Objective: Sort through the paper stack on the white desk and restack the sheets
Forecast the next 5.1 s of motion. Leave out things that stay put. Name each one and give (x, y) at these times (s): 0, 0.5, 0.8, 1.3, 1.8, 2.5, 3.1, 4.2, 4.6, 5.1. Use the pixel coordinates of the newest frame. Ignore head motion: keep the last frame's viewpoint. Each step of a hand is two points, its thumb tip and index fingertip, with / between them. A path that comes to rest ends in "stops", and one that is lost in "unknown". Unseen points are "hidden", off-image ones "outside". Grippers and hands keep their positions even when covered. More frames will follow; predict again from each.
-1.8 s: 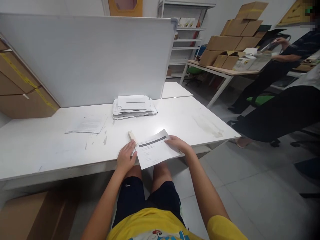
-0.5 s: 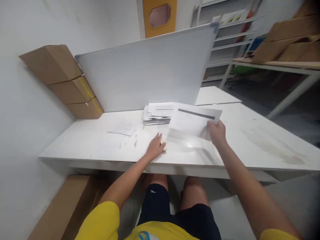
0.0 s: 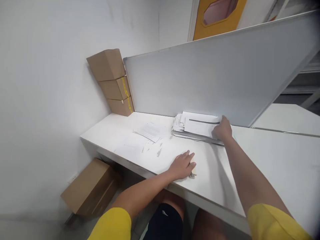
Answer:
sheet with black header bar: (202, 125) (204, 123) (201, 122) (207, 120) stops
white sheet with faint print: (130, 151) (130, 151) (130, 151) (130, 151) (137, 156) (198, 212) (226, 211) (236, 192) (229, 189) (225, 187)
left hand: (196, 164)/(194, 154) (196, 161)/(196, 155) (196, 161)/(198, 156) (198, 163)/(200, 156) (146, 164)/(146, 157) (214, 226)/(214, 228) (245, 236)/(247, 239) (281, 231)/(280, 211) (206, 165)/(203, 152) (203, 164)/(206, 159)
right hand: (218, 125)/(225, 117) (205, 135)/(205, 130) (202, 128)/(202, 125) (211, 151)/(211, 142) (266, 173)/(261, 171) (257, 170)/(252, 167) (257, 169)/(251, 166) (261, 167)/(255, 165) (248, 165)/(243, 165) (242, 165)/(237, 164)

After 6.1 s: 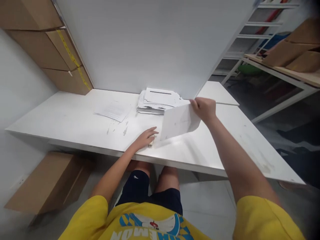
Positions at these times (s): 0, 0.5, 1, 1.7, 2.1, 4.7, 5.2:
white sheet with faint print: (180, 121) (160, 98) (158, 96) (164, 100) stops
sheet with paragraphs of text: (114, 111) (114, 111) (114, 111) (114, 111) (123, 127) (178, 152) (178, 152)
left hand: (156, 137)/(160, 134) (153, 140)/(158, 136) (156, 136)/(159, 135) (136, 123)/(136, 114) (128, 135)/(130, 130) unknown
right hand: (190, 100)/(195, 108) (162, 83)/(166, 84) (154, 100)/(156, 95) (192, 159)/(194, 149) (192, 163)/(190, 155) (190, 148)/(195, 153) (191, 148)/(193, 152)

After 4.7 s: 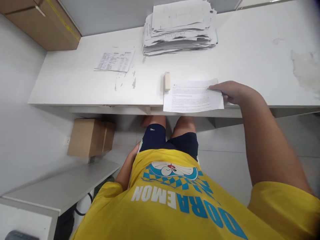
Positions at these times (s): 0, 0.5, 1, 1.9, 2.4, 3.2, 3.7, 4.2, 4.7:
sheet with paragraphs of text: (193, 96) (193, 95) (193, 100) (182, 52) (175, 25) (173, 17) stops
sheet with printed table: (115, 61) (115, 61) (115, 61) (115, 61) (115, 61) (108, 63) (114, 63) (117, 61) (117, 61)
right hand: (209, 89)/(215, 92) (211, 87)/(214, 91) (215, 88)/(214, 95) unknown

